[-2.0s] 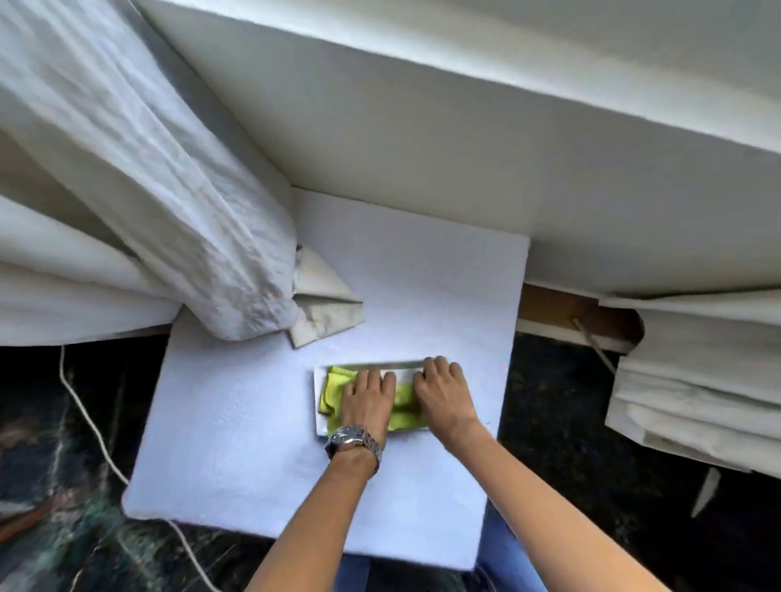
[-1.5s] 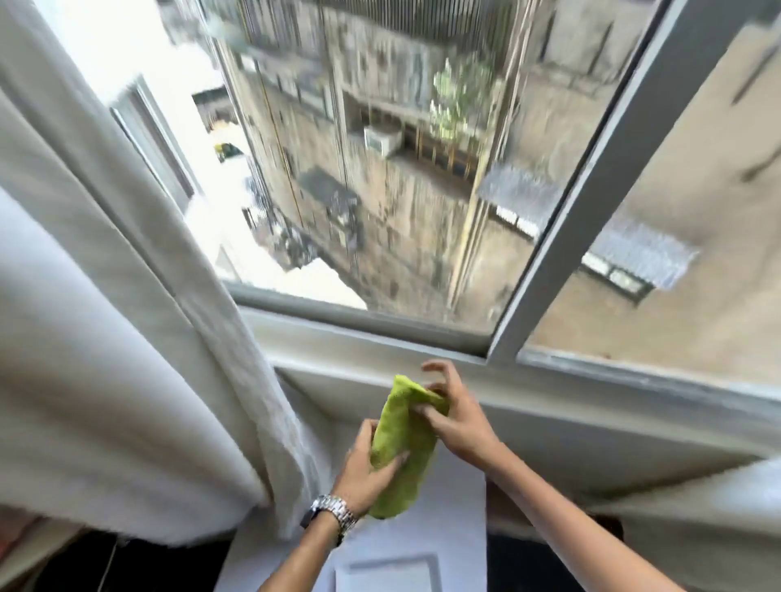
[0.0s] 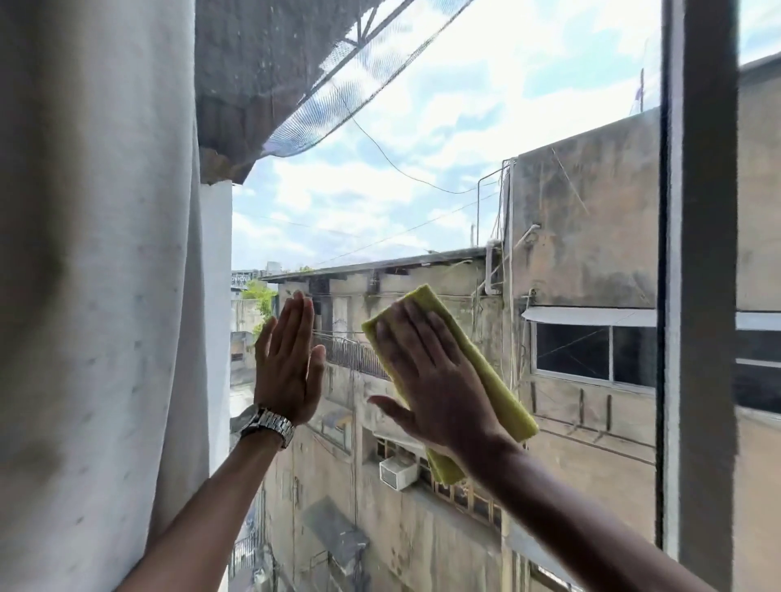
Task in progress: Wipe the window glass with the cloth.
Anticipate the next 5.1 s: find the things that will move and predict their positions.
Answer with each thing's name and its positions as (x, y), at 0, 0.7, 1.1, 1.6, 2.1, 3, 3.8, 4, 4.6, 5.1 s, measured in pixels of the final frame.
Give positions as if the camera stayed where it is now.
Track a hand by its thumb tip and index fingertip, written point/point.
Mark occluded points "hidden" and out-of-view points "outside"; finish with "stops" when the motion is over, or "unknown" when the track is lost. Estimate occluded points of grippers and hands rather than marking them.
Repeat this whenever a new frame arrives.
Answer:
folded lime-green cloth: (451, 378) (461, 314) (519, 386) (463, 349) (481, 310) (445, 318) (430, 329) (443, 413) (416, 266) (452, 445)
right hand: (371, 391)/(387, 322) (374, 318)/(423, 242) (439, 413)/(456, 321) (380, 401)/(397, 299) (386, 368)/(410, 265) (348, 373)/(365, 298) (340, 375)/(359, 293) (383, 501)/(355, 412) (335, 296)/(343, 227) (432, 525)/(381, 467)

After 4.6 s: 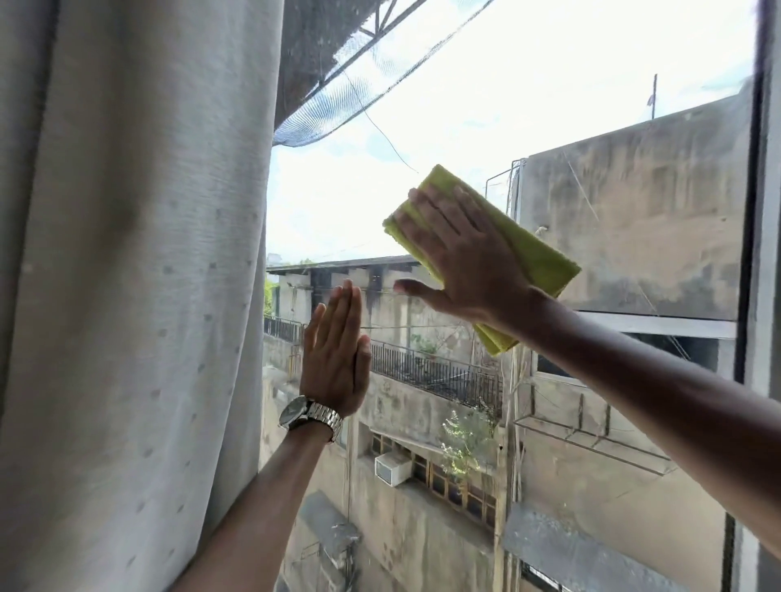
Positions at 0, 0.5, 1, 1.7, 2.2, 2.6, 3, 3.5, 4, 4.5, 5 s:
folded lime-green cloth: (481, 256) (505, 442) (518, 324) (580, 218) (573, 508) (592, 282) (499, 345) (582, 325) (415, 290) (548, 428) (511, 290)
right hand: (396, 284)/(404, 213) (486, 523)/(430, 461) (431, 325)/(470, 254) (503, 186)/(571, 131) (491, 489)/(514, 425) (524, 241)/(589, 195) (433, 336)/(452, 277) (518, 293)/(566, 239) (364, 275)/(381, 227) (496, 409)/(482, 359) (478, 255)/(509, 211)

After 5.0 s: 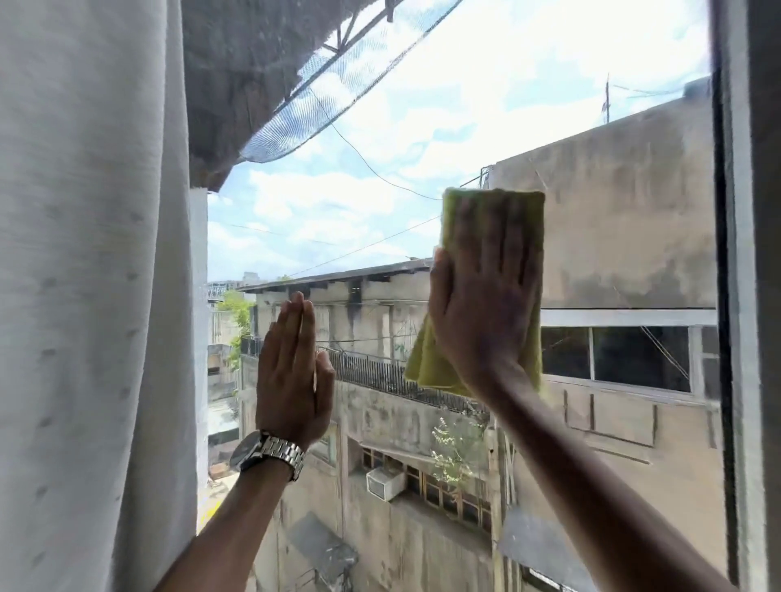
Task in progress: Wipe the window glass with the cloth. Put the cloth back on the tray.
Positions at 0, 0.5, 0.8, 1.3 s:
folded lime-green cloth: (484, 290) (431, 393) outside hidden
left hand: (320, 352)/(305, 305) (438, 411)/(399, 408) outside unknown
right hand: (446, 255)/(476, 205) (443, 327)/(438, 301) outside unknown

